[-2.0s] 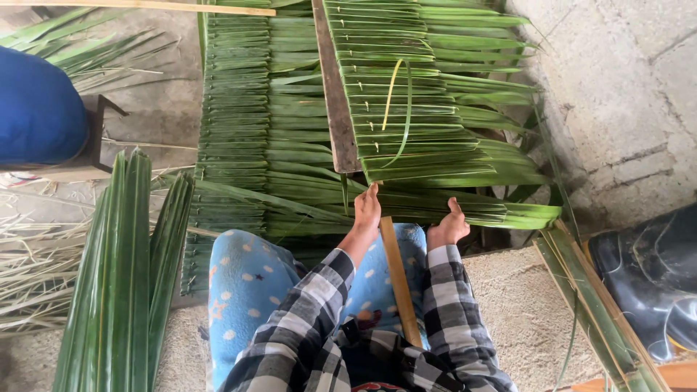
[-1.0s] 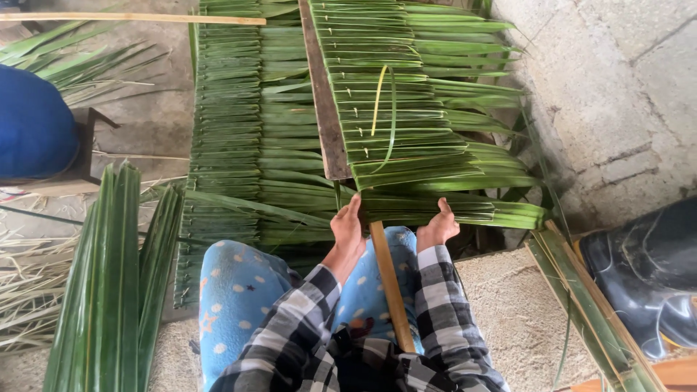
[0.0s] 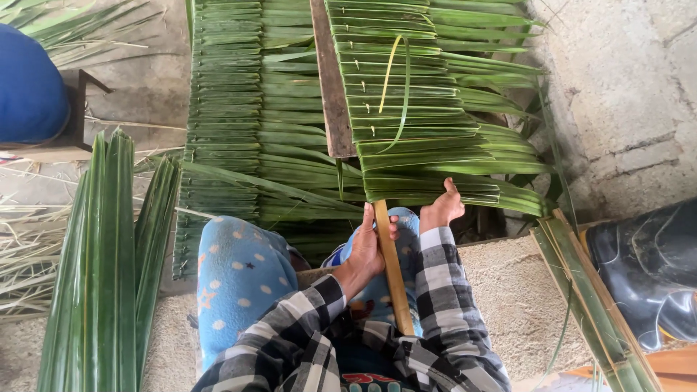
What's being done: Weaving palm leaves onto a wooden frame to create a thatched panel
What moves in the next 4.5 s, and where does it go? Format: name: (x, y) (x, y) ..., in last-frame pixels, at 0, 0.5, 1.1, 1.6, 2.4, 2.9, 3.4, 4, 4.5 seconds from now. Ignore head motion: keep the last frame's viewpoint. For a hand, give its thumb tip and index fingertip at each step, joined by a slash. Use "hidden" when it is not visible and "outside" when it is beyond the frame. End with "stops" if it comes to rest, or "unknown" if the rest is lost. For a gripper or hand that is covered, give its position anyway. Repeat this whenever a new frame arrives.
folded green palm leaf: (451, 191) (451, 188) (454, 191) (452, 192) (454, 196) (446, 182) (448, 183) (449, 177) (448, 171)
left hand: (371, 203)/(387, 215) (372, 204)/(386, 217) (346, 179)/(384, 183) (362, 178)/(383, 172) (371, 174)/(362, 173) (368, 171)/(355, 169) (367, 168)/(362, 175) (365, 166)/(361, 176) (374, 160)/(363, 179)
right hand: (447, 178)/(451, 190) (446, 174)/(454, 186) (449, 176)/(452, 189) (450, 181)/(451, 189) (451, 188)/(453, 202) (443, 168)/(445, 181) (447, 170)/(448, 181) (449, 164)/(454, 187) (449, 158)/(451, 177)

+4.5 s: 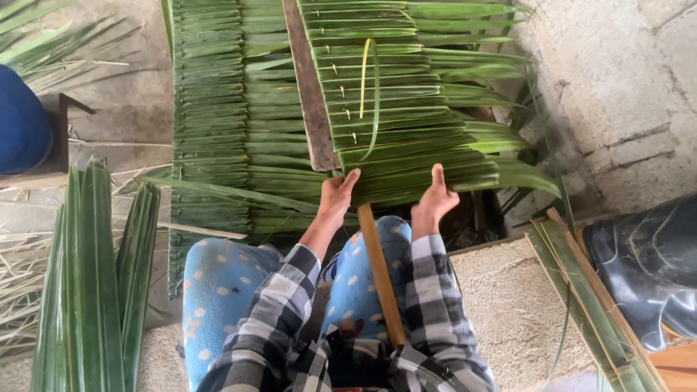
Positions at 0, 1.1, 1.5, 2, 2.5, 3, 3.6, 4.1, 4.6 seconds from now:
thin yellow-green stitching strip: (370, 39) (370, 39) (370, 39) (370, 39) (371, 43) (340, 71) (355, 77) (368, 87) (365, 79)
left hand: (358, 171)/(348, 191) (359, 173)/(354, 178) (366, 167)/(363, 174) (343, 127)/(338, 121) (365, 111)/(361, 107) (362, 164)/(355, 163) (367, 167)/(361, 164) (366, 171)/(360, 171) (352, 162)/(346, 161)
right hand: (436, 164)/(440, 182) (392, 167)/(384, 177) (379, 167)/(389, 184) (377, 168)/(385, 181) (380, 169)/(392, 184) (376, 166)/(389, 182) (378, 169)/(389, 183) (380, 172)/(383, 184) (375, 168)/(384, 183)

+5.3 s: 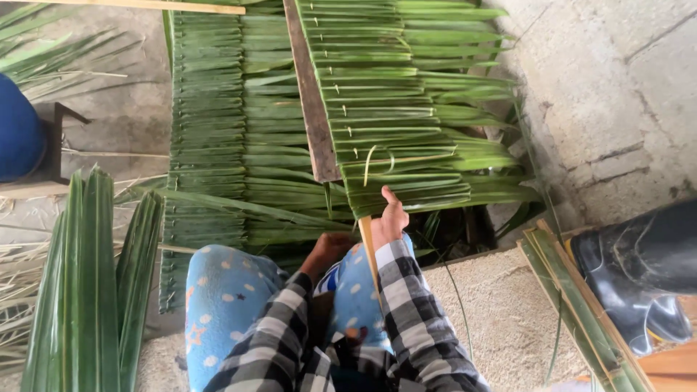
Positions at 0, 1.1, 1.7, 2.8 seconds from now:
left hand: (355, 244)/(357, 237) (364, 215)/(366, 207) (369, 215)/(371, 216) (371, 213)/(365, 214)
right hand: (373, 180)/(386, 194) (387, 182)/(396, 200) (384, 175)/(399, 201) (380, 175)/(394, 200)

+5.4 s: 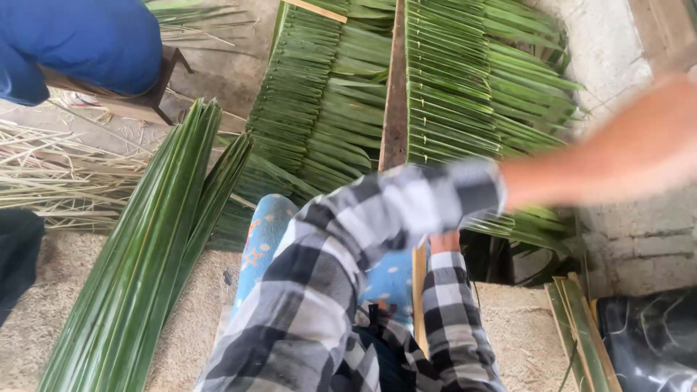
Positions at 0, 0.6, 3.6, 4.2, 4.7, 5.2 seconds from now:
thatched palm panel on a bamboo slat: (452, 103) (446, 125) (458, 61) (450, 63) (444, 69) (438, 79)
folded green palm leaf: (490, 225) (471, 224) (479, 155) (474, 158) (465, 161) (462, 165)
thin yellow-green stitching strip: hidden (472, 114) (461, 78) stops
left hand: outside (439, 147)/(436, 144) (416, 139)/(413, 154) (323, 207)/(340, 216) (320, 207)/(338, 217) (315, 201)/(332, 208)
right hand: (445, 203)/(445, 218) (450, 201)/(444, 199) (447, 360)/outside (441, 351)/(439, 390) (410, 347)/(408, 379) (406, 340)/(424, 363)

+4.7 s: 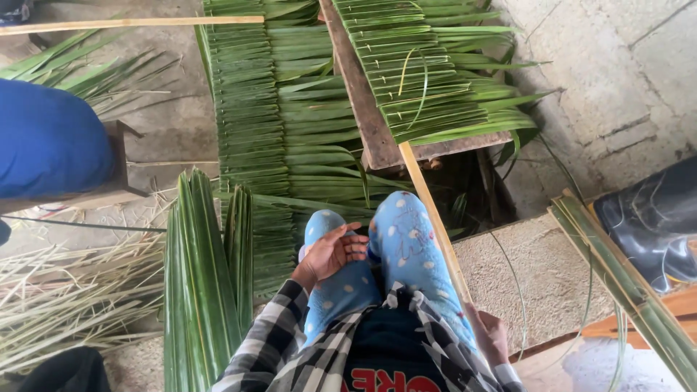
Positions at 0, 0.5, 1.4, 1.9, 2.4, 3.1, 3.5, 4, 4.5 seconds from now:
long green palm leaf: hidden hidden hidden (219, 353) (243, 319) (269, 329) stops
left hand: (345, 226)/(361, 226) (337, 222)/(353, 220) (202, 327)/(179, 327) (235, 320)/(202, 322) (247, 323)/(239, 315) (220, 316)/(180, 325) (172, 314)/(155, 324) (175, 306)/(161, 318) (161, 298)/(159, 306)
right hand: (467, 307)/(476, 333) (459, 302)/(483, 314) (390, 212)/(377, 223) (390, 211)/(376, 218) stops

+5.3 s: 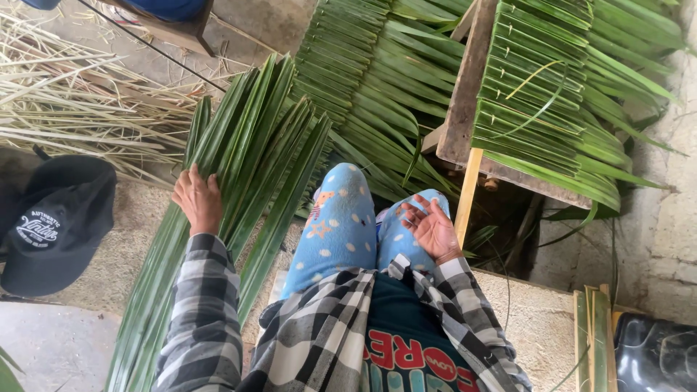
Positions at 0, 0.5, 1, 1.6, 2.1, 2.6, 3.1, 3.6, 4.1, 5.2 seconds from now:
long green palm leaf: (191, 212) (153, 221) (140, 229) (129, 255) (129, 255) (129, 255) (139, 235) (140, 219) (159, 174) (205, 254)
long broad green palm leaf: hidden hidden (203, 190) (188, 199) (166, 179) (294, 238) (313, 250) (317, 245) (317, 243) (307, 256)
left hand: (214, 177)/(194, 165) (159, 163)/(157, 165) (174, 171)/(166, 159) (188, 166)/(181, 167) (163, 138)/(157, 132) (339, 205)/(338, 197) (181, 174)/(156, 163) (159, 188)/(145, 180) (176, 133)/(163, 105) (263, 185)/(253, 169)
right hand: (434, 200)/(415, 195) (436, 200)/(416, 195) (436, 201)/(415, 195) (435, 200)/(414, 195) (434, 198)/(414, 194) (393, 200)/(369, 187) (379, 206)/(365, 196) (389, 203)/(367, 199) (388, 205)/(369, 197) (395, 211)/(377, 200)

